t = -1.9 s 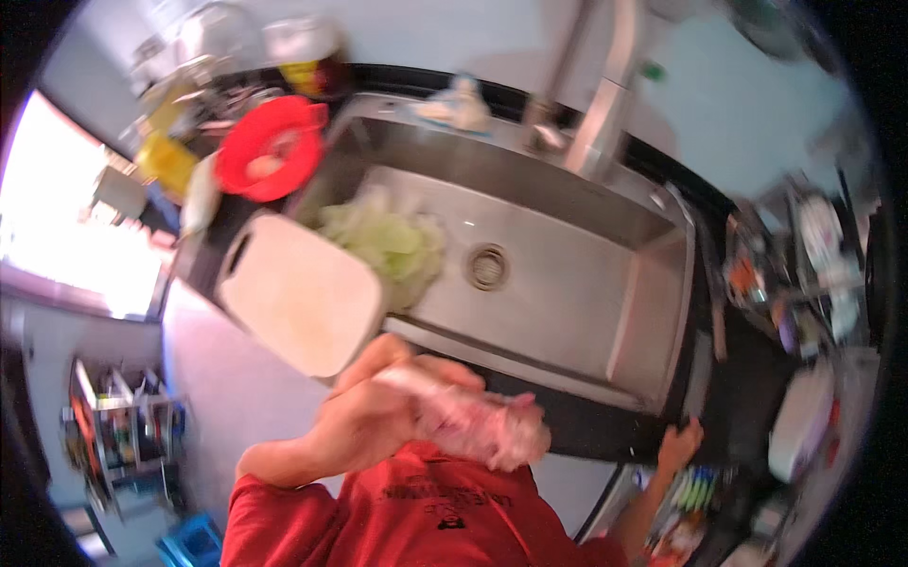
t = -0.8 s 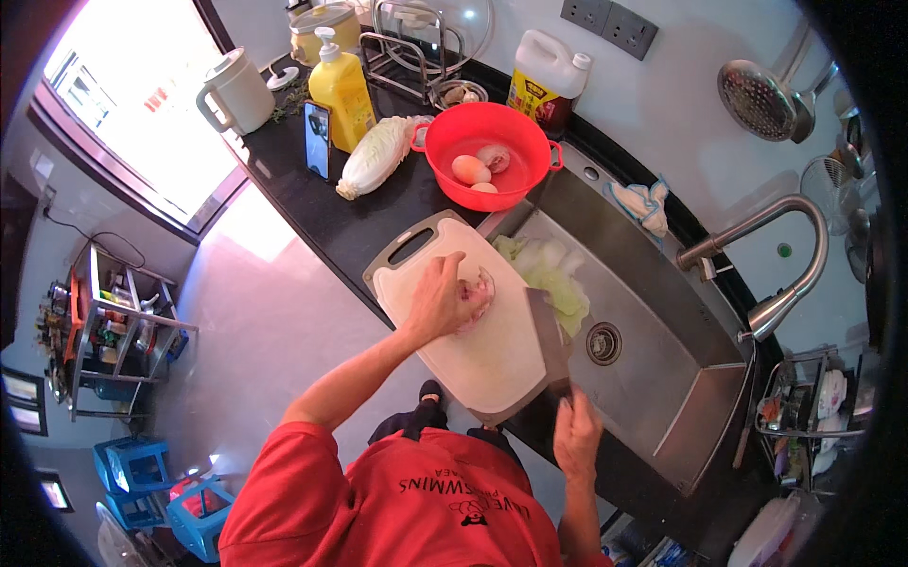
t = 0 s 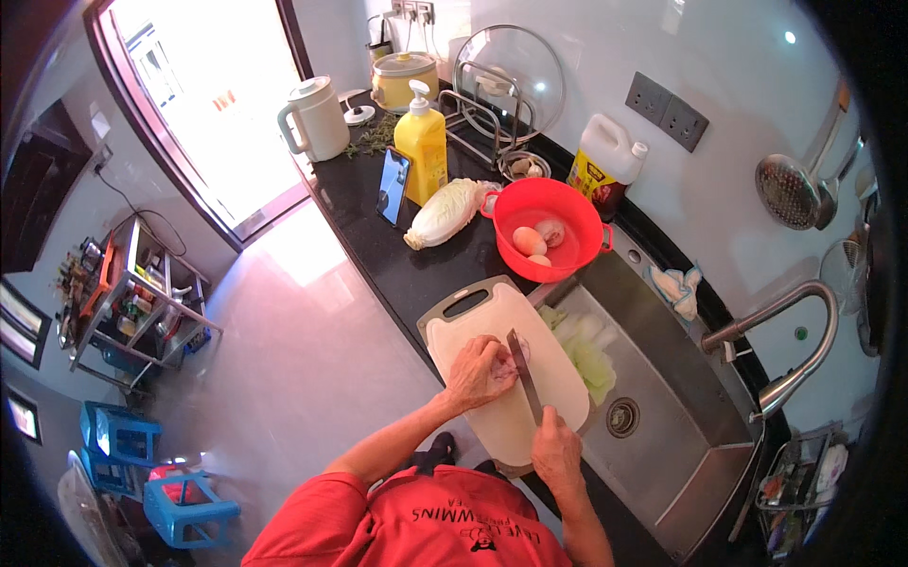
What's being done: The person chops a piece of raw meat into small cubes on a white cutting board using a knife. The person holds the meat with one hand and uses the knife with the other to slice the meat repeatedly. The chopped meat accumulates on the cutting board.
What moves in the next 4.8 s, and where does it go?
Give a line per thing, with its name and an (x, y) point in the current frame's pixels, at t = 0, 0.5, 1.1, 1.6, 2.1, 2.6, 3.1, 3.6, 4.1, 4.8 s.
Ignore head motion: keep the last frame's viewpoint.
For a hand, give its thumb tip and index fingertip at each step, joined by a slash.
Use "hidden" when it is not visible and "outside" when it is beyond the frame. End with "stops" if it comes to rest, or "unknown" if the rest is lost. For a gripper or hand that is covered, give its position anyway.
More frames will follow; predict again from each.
steel kitchen knife: (526, 381) (542, 366) (523, 382) (515, 369) (494, 335) (507, 355) (581, 401) (579, 407) (516, 387) (514, 394)
large piece of raw meat: (508, 363) (505, 365) (502, 374) (495, 377) (493, 374) (488, 375) (470, 308) (468, 337) stops
small piece of raw meat: hidden hidden hidden hidden (524, 345) (524, 345) (524, 345) (518, 365) (504, 380) (506, 387)
left hand: (511, 375)/(503, 353) (508, 378)/(506, 353) (504, 377)/(505, 361) (503, 380)/(503, 366) (502, 377)/(501, 365) (498, 380)/(494, 364) (502, 337)/(513, 315) (520, 360)/(511, 357) (499, 381)/(500, 367) (500, 396)/(508, 385)
right hand: (542, 427)/(547, 422) (557, 404)/(564, 403) (543, 427)/(549, 422) (534, 411)/(539, 401) (515, 381)/(518, 371) (523, 408)/(529, 403) (575, 445)/(583, 449) (575, 446)/(580, 456) (534, 437)/(541, 436) (523, 449)/(529, 450)

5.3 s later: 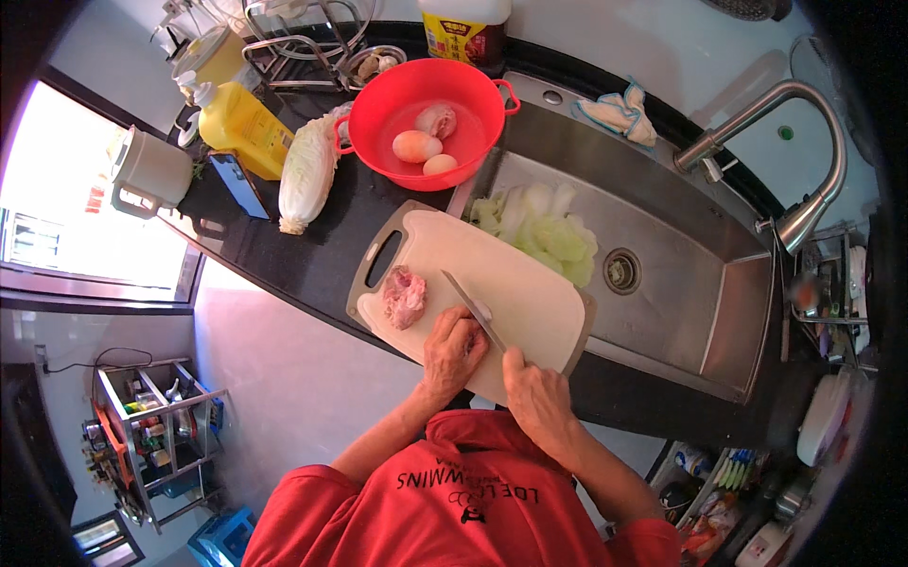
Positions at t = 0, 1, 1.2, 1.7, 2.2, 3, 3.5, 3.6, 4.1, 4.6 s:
steel kitchen knife: (475, 312) (476, 304) (514, 334) (495, 340) (491, 330) (468, 297) (483, 313) (472, 304) (505, 333) (492, 339)
right hand: (517, 370)/(519, 370) (514, 362)/(523, 351) (545, 380)/(552, 371) (540, 393)/(543, 390) (526, 384)/(534, 385) (500, 345)/(503, 336) (512, 358)/(516, 350) (503, 349)/(507, 340) (544, 386)/(550, 380) (528, 393)/(534, 391)

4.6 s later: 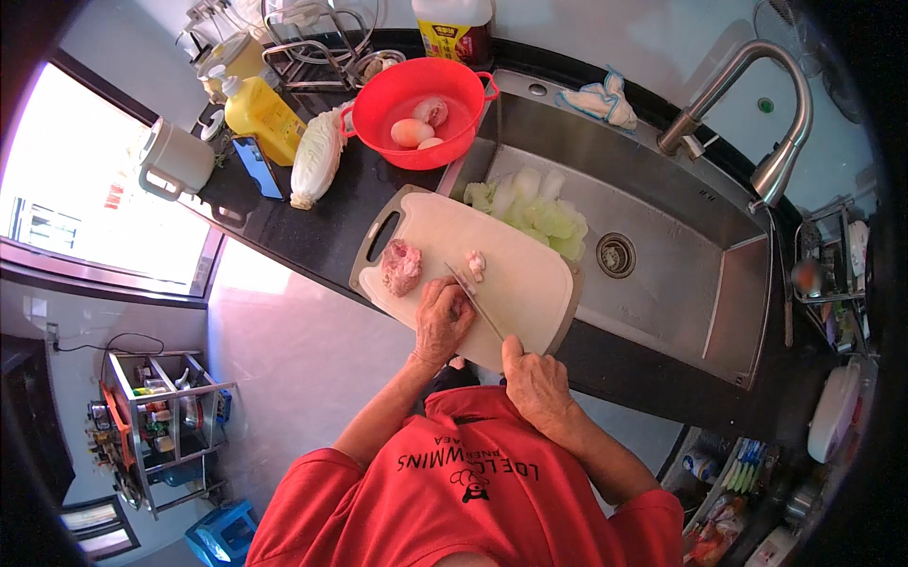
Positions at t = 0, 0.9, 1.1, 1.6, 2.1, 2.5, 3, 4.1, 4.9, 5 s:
steel kitchen knife: (478, 305) (445, 259) (469, 280) (485, 289) (480, 311) (463, 277) (450, 255) (473, 307) (481, 281) (484, 287)
right hand: (513, 359)/(518, 357) (478, 310)/(483, 308) (505, 329)/(510, 323) (518, 343)/(527, 337) (511, 364)/(516, 358) (493, 332)/(498, 323) (481, 310)/(486, 300) (499, 361)/(511, 356) (507, 330)/(513, 323) (511, 336)/(517, 329)

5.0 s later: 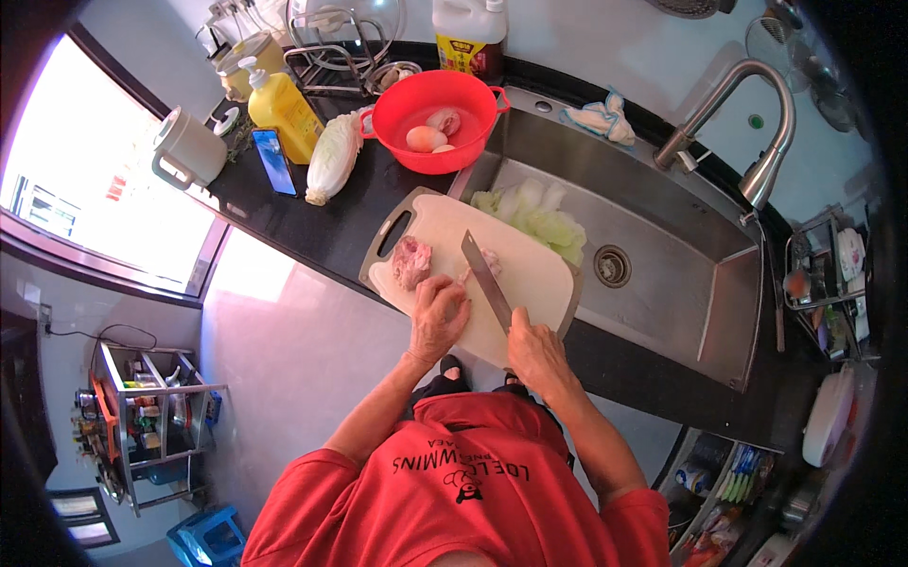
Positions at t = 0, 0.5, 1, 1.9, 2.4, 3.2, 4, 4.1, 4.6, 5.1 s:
steel kitchen knife: (490, 285) (480, 314) (464, 289) (475, 303) (495, 285) (472, 287) (445, 270) (440, 265) (463, 282) (477, 282)
large piece of raw meat: (411, 262) (411, 262) (411, 262) (411, 264) (438, 277) (445, 282) stops
left hand: (460, 300)/(461, 290) (458, 307)/(459, 298) (455, 299)/(455, 290) (424, 282)/(399, 262) (438, 302)/(434, 282) (435, 288)/(434, 278) (438, 301)/(448, 280) (438, 301)/(448, 279) (435, 288)/(441, 274) (437, 292)/(446, 278)
right hand: (514, 333)/(521, 327) (511, 365)/(516, 359) (489, 338)/(496, 331) (506, 344)/(516, 336) (518, 330)/(528, 323) (505, 335)/(512, 329) (484, 312)/(489, 310) (479, 307)/(483, 305) (509, 328)/(510, 322) (516, 331)/(521, 327)

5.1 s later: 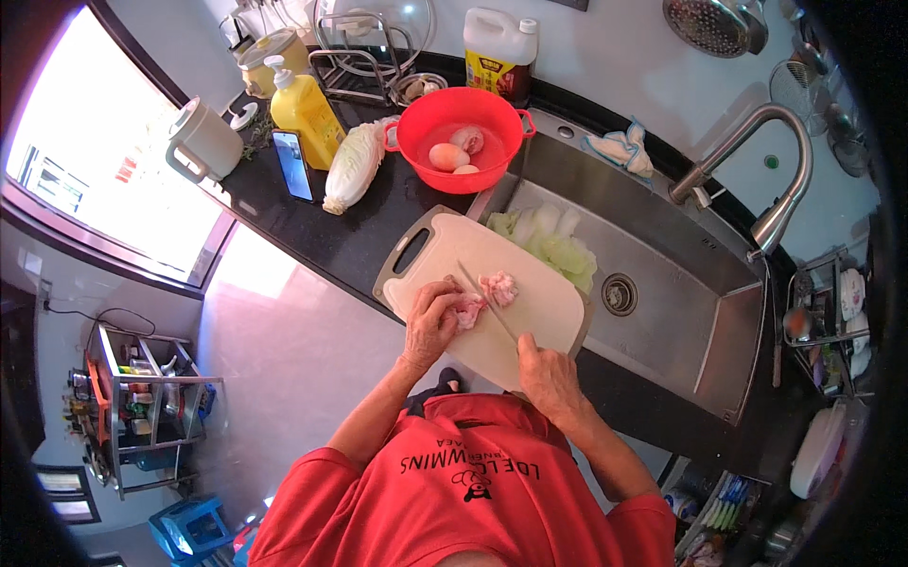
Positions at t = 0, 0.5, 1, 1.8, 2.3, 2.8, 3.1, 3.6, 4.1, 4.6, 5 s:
steel kitchen knife: (491, 305) (488, 313) (443, 256) (491, 286) (479, 295) (484, 291) (503, 289) (472, 319) (450, 288) (453, 288) (466, 313)
large piece of raw meat: (465, 306) (463, 307) (458, 315) (464, 302) (455, 316) (410, 295) (466, 299) stops
left hand: (449, 311)/(460, 299) (452, 319)/(463, 308) (460, 315)/(462, 300) (469, 336)/(462, 313) (445, 340)/(446, 325) (412, 319)/(405, 307) (457, 328)/(461, 310) (458, 323)/(458, 310) (453, 323)/(455, 307) stops
right hand: (525, 356)/(530, 353) (523, 364)/(526, 362) (474, 306)/(478, 300) (514, 337)/(520, 333) (505, 345)/(511, 343) (510, 338)/(515, 334) (513, 345)/(525, 343) (496, 376)/(503, 372) (466, 334)/(475, 333) (463, 339)/(477, 334) (475, 375)/(488, 357)

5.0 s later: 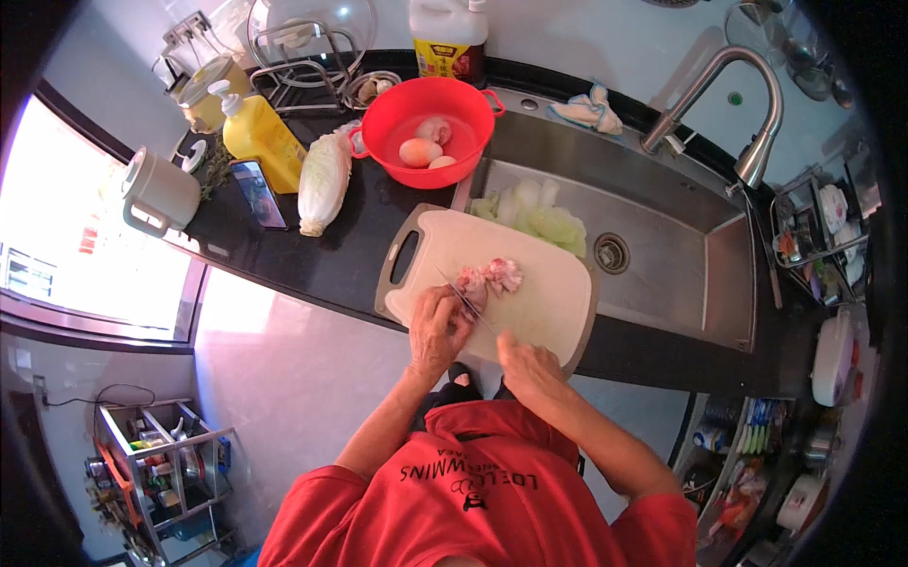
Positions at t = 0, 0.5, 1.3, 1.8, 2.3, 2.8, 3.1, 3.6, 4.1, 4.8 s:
steel kitchen knife: (474, 308) (474, 304) (556, 313) (546, 308) (547, 309) (542, 303) (517, 301) (506, 320) (522, 301) (553, 288)
large piece of raw meat: (467, 299) (419, 291) (437, 239) stops
strip of raw meat: hidden (472, 285) (468, 286) (472, 303) (463, 309) (466, 310) (470, 305) (471, 318) (477, 305) (474, 285)
left hand: (459, 319)/(458, 305) (420, 288)/(413, 293) (466, 296)/(459, 262) (467, 310)/(470, 295) (480, 313)/(457, 298) (467, 335)/(463, 311) (480, 323)/(476, 308) (481, 323)/(477, 309) (482, 314)/(470, 306) (485, 275)/(485, 261)
right hand: (498, 368)/(507, 347) (511, 351)/(515, 347) (582, 353)/(593, 349) (577, 347)/(588, 341) (580, 347)/(590, 340) (576, 342)/(587, 339) (560, 341)/(567, 338) (557, 350)/(561, 345) (559, 342)/(571, 341) (577, 335)/(589, 336)

